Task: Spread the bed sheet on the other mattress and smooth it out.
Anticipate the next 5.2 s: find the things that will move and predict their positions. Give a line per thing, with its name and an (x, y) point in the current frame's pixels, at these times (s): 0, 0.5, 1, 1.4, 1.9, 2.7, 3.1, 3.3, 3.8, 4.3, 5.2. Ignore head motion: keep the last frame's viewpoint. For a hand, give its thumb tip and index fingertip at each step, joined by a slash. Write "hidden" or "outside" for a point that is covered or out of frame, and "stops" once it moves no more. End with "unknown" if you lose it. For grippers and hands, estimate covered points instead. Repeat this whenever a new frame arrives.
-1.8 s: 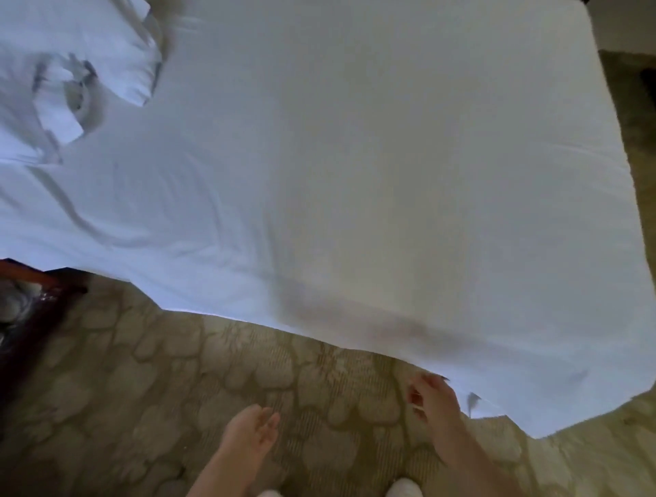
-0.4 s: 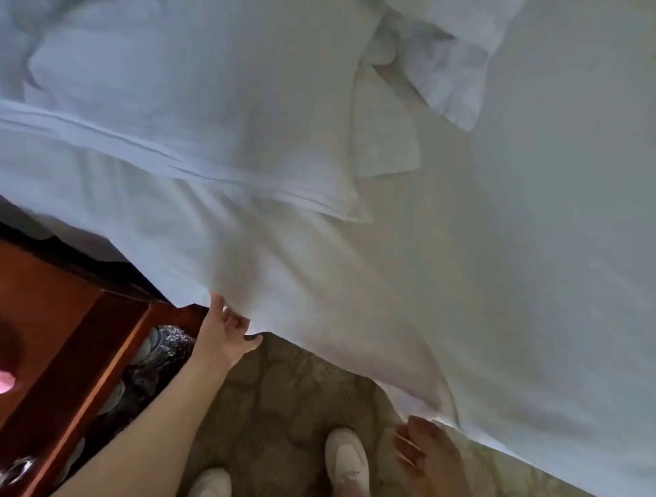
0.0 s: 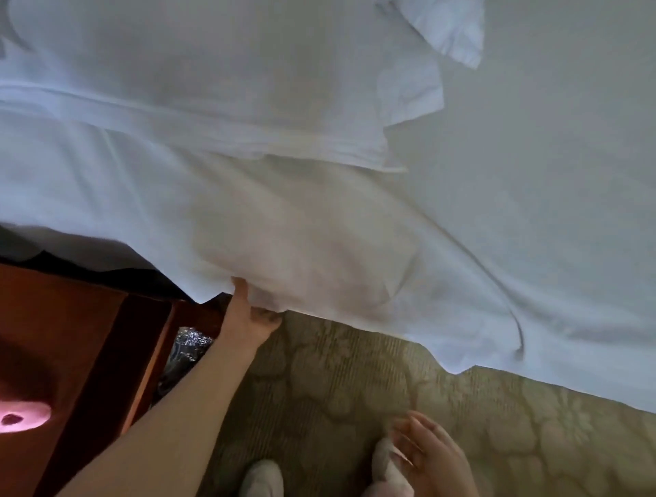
white bed sheet: (492, 195) (478, 207) (442, 218) (445, 253) (460, 274) (441, 262) (441, 290) (444, 279) (461, 268) (449, 278) (427, 276)
left hand: (247, 270)/(265, 280) (243, 309)/(256, 307) (254, 283)/(260, 278) (260, 315)/(254, 301) (272, 287)/(276, 290) (234, 297)/(236, 301) (195, 311)/(219, 300) (202, 300)/(215, 289) (240, 301)/(231, 303) (286, 300)/(297, 302) (289, 298)/(294, 298)
right hand: (405, 424)/(397, 420) (399, 379)/(397, 374) (397, 332)/(403, 331) unknown

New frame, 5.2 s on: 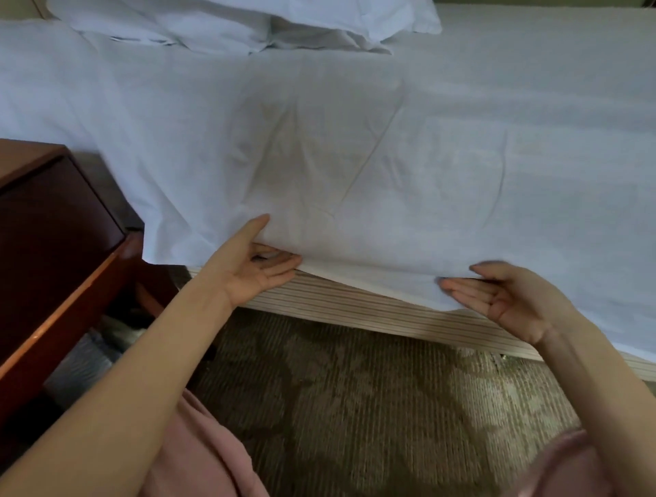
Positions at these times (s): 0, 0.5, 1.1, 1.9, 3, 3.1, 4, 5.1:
white bed sheet: (441, 143) (427, 143) (443, 130) (417, 129) (408, 133) (406, 135) (418, 132) (438, 139)
left hand: (277, 216)/(287, 244) (267, 210)/(290, 237) (275, 216)/(293, 240) (196, 244)/(193, 239) (200, 220)/(194, 218) unknown

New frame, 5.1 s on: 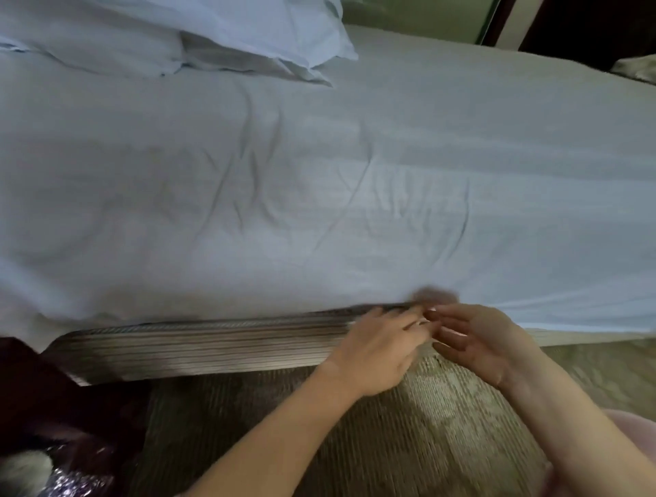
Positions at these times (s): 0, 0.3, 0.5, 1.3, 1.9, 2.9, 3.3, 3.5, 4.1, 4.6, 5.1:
white bed sheet: (390, 174) (412, 165) (416, 168) (568, 180) (555, 185) (591, 176) (639, 182) outside outside outside outside
left hand: (415, 342)/(435, 317) (417, 269)/(424, 211) (428, 351)/(449, 328) (531, 321)/(498, 301) (512, 287)/(508, 286) (619, 284)/(609, 280) outside outside outside outside outside
right hand: (431, 308)/(426, 305) (468, 267)/(461, 263) (486, 318)/(481, 317) (649, 292)/(611, 290) unknown

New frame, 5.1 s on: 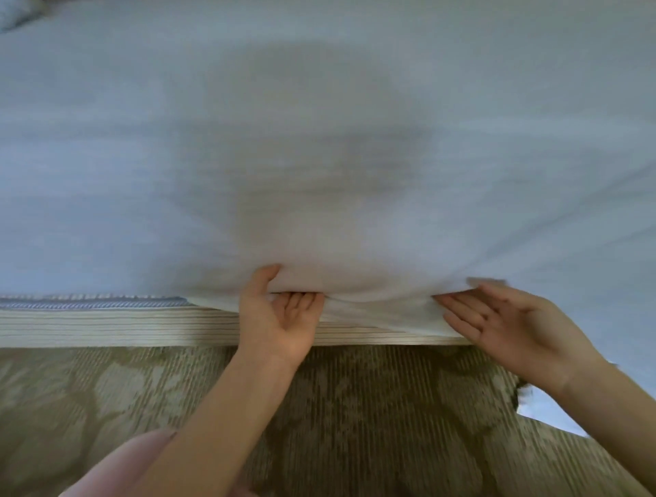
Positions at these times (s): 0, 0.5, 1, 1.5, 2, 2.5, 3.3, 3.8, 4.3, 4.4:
white bed sheet: (308, 133) (282, 131) (303, 130) (283, 132) (303, 143) (380, 146) (595, 128) (618, 122) (601, 129) (594, 121)
left hand: (291, 262)/(303, 264) (283, 248)/(311, 249) (293, 242)/(333, 217) (286, 243)/(334, 247) (438, 278)/(457, 288) (528, 283)/(556, 291) outside outside (594, 280)/(591, 271) (650, 270)/(605, 263)
right hand: (485, 292)/(460, 276) (464, 266)/(441, 253) (472, 243)/(436, 224) (469, 270)/(433, 257) (516, 299)/(517, 310) (623, 296)/(647, 307) outside outside outside outside

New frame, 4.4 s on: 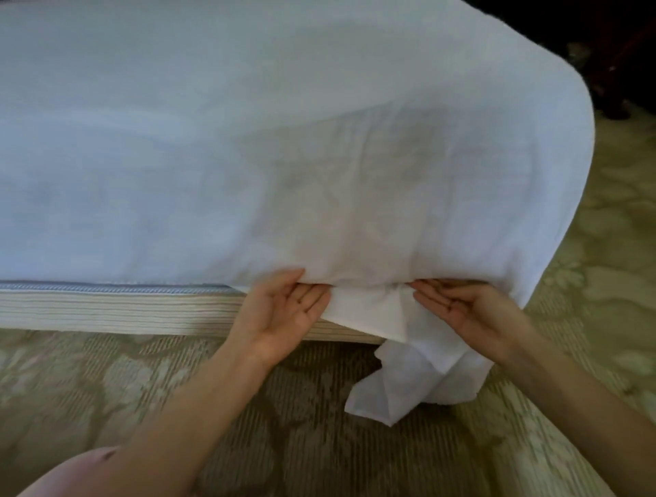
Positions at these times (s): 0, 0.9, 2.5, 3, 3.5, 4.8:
white bed sheet: (256, 123) (285, 131) (276, 129) (367, 117) (375, 105) (318, 169)
left hand: (320, 268)/(321, 261) (354, 235)/(386, 248) (536, 252)/(521, 278) (522, 259)/(508, 277) (504, 273)/(509, 283) (461, 310)/(479, 314)
right hand: (428, 290)/(424, 269) (512, 279)/(510, 293) unknown

